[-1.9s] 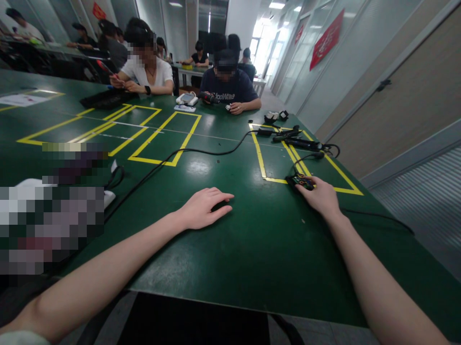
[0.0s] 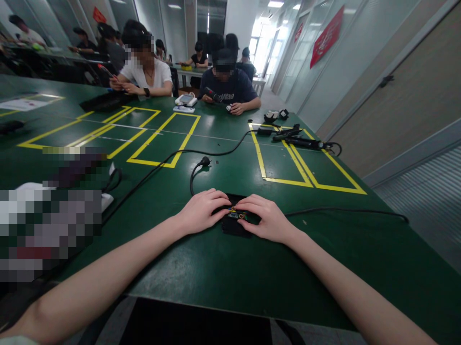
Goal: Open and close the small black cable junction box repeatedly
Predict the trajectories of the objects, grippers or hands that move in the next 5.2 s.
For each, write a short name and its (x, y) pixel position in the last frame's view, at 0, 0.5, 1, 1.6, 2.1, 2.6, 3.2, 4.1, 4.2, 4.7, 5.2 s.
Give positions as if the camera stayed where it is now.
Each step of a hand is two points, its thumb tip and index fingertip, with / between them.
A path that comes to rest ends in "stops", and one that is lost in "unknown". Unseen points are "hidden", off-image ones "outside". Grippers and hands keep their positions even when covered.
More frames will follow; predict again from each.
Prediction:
small circuit board with black power cord: (236, 215) (234, 209) (235, 203) (236, 204) (236, 210) (237, 216) stops
left hand: (228, 211)/(231, 208) (225, 206)/(228, 202) (225, 199)/(226, 199) (220, 200)/(222, 200) (221, 204)/(221, 207) (220, 213)/(221, 214) (223, 212)/(223, 216) (225, 209)/(228, 202) (225, 209)/(230, 201) (226, 210)/(229, 210) (227, 211)/(230, 211)
right hand: (240, 219)/(232, 213) (237, 215)/(233, 211) (247, 206)/(242, 203) (251, 203)/(249, 206) (251, 210)/(249, 215) (249, 217)/(250, 219) (249, 211)/(253, 220) (247, 210)/(244, 201) (247, 209)/(240, 200) (246, 208)/(244, 212) (244, 209)/(238, 202)

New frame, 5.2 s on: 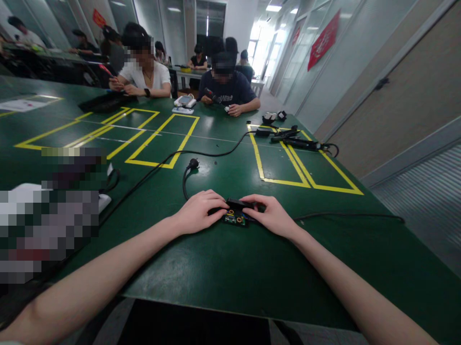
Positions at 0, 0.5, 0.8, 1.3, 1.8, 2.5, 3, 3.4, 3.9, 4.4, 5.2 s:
black junction box base: (236, 221) (235, 222) (234, 222) (234, 222) (235, 222) (237, 221) (237, 220) (237, 220) (237, 220) (239, 221) (314, 163)
black junction box lid: (238, 205) (236, 211) (234, 213) (234, 215) (235, 214) (237, 212) (237, 213) (237, 213) (237, 214) (239, 215) (314, 159)
small circuit board with black power cord: (235, 218) (232, 220) (234, 218) (234, 219) (235, 217) (237, 217) (237, 217) (237, 217) (237, 217) (239, 218) (314, 162)
left hand: (226, 212)/(229, 211) (221, 212)/(221, 211) (221, 224)/(225, 211) (223, 224)/(229, 213) (222, 224)/(224, 214) (222, 220)/(229, 211) (224, 220)/(231, 210) (227, 222)/(233, 212) (232, 224)/(237, 210) (234, 224)/(242, 210) (227, 211)/(239, 204)
right hand: (243, 210)/(237, 203) (241, 223)/(237, 213) (240, 226)/(236, 215) (239, 229)/(233, 218) (240, 228)/(231, 211) (239, 227)/(231, 213) (238, 224)/(233, 214) (237, 226)/(235, 217) (237, 226)/(234, 215) (239, 228)/(236, 213) (321, 162)/(314, 168)

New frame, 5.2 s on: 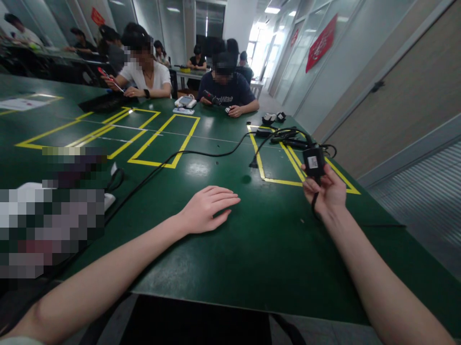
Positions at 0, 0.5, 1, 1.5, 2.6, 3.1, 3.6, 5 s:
black junction box base: (313, 163) (322, 182) (322, 184) (323, 187) (318, 183) (322, 185) (298, 184) (224, 239)
black junction box lid: (313, 159) (321, 177) (324, 180) (326, 183) hidden hidden hidden hidden
small circuit board with black power cord: (313, 162) (322, 180) (322, 182) (322, 184) (321, 181) (326, 182) (300, 182) (236, 219)
left hand: (230, 210)/(241, 202) (230, 214)/(239, 208) (230, 216)/(238, 210) (232, 218)/(238, 214) (232, 219)/(238, 217) (232, 219)/(236, 218) (232, 220)/(236, 219) (219, 234)/(244, 207)
right hand: (320, 162)/(314, 169) (316, 182)/(328, 184) unknown

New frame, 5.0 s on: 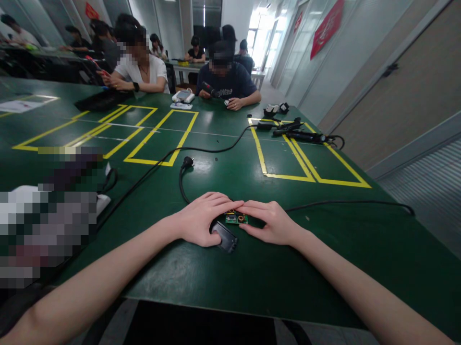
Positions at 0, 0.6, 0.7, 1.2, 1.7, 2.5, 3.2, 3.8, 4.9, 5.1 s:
black junction box base: (225, 239) (230, 239) (230, 238) (224, 237) (227, 230) (227, 230) (227, 230) (229, 221) stops
small circuit board with black power cord: (236, 218) (231, 221) (231, 219) (230, 216) (229, 213) (231, 207) (230, 225) (230, 218) stops
left hand: (218, 234)/(244, 205) (232, 229)/(231, 214) (232, 227)/(232, 212) (220, 216)/(224, 208) (219, 211)/(216, 213) (213, 207)/(217, 204) (211, 222)/(211, 224) (210, 213)/(209, 216) (213, 210)/(222, 206) (215, 213)/(222, 208)
right hand: (241, 224)/(232, 214) (236, 228)/(226, 217) (236, 225)/(227, 213) (231, 230)/(225, 205) (237, 221)/(227, 206) (248, 211)/(248, 211) (246, 223)/(256, 231) (246, 207)/(253, 218) (244, 210)/(233, 207) (244, 210)/(235, 210)

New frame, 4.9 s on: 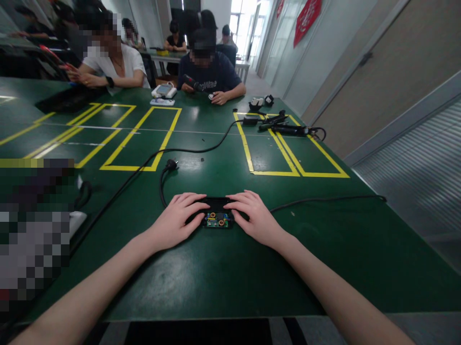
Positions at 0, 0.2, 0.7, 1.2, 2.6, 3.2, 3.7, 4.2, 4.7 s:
black junction box base: (218, 222) (218, 222) (218, 222) (218, 222) (220, 238) (220, 237) (222, 235) (221, 229) (220, 228)
black junction box lid: (218, 203) (218, 204) (218, 204) (219, 205) (222, 229) (220, 230) (222, 227) (221, 222) (220, 221)
small circuit board with black power cord: (218, 220) (218, 220) (218, 220) (218, 220) (218, 238) (220, 233) (222, 231) (221, 226) (220, 225)
left hand: (202, 215)/(210, 209) (204, 218)/(210, 211) (203, 219)/(213, 199) (203, 219)/(213, 200) (208, 241)/(203, 241) (208, 240)/(207, 231) (210, 233)/(210, 227) (216, 231)/(209, 228) (217, 231)/(221, 219)
right hand: (233, 211)/(221, 209) (232, 211)/(223, 213) (233, 211)/(227, 199) (233, 211)/(224, 199) (229, 240)/(234, 234) (225, 245)/(226, 231) (225, 242)/(219, 226) (223, 235)/(223, 224) (222, 236)/(219, 221)

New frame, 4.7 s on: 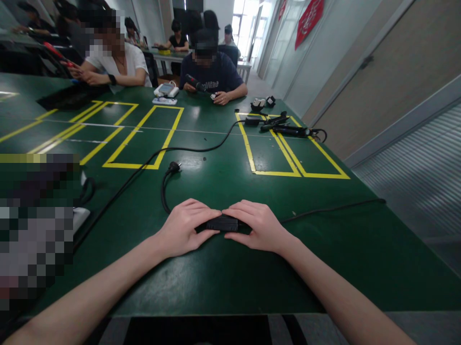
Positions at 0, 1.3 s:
black junction box base: (222, 226) (232, 228)
black junction box lid: (222, 219) (232, 222)
small circuit board with black power cord: (222, 223) (232, 225)
left hand: (219, 230)/(223, 218) (219, 229)/(231, 224)
right hand: (224, 234)/(221, 220) (230, 219)/(223, 217)

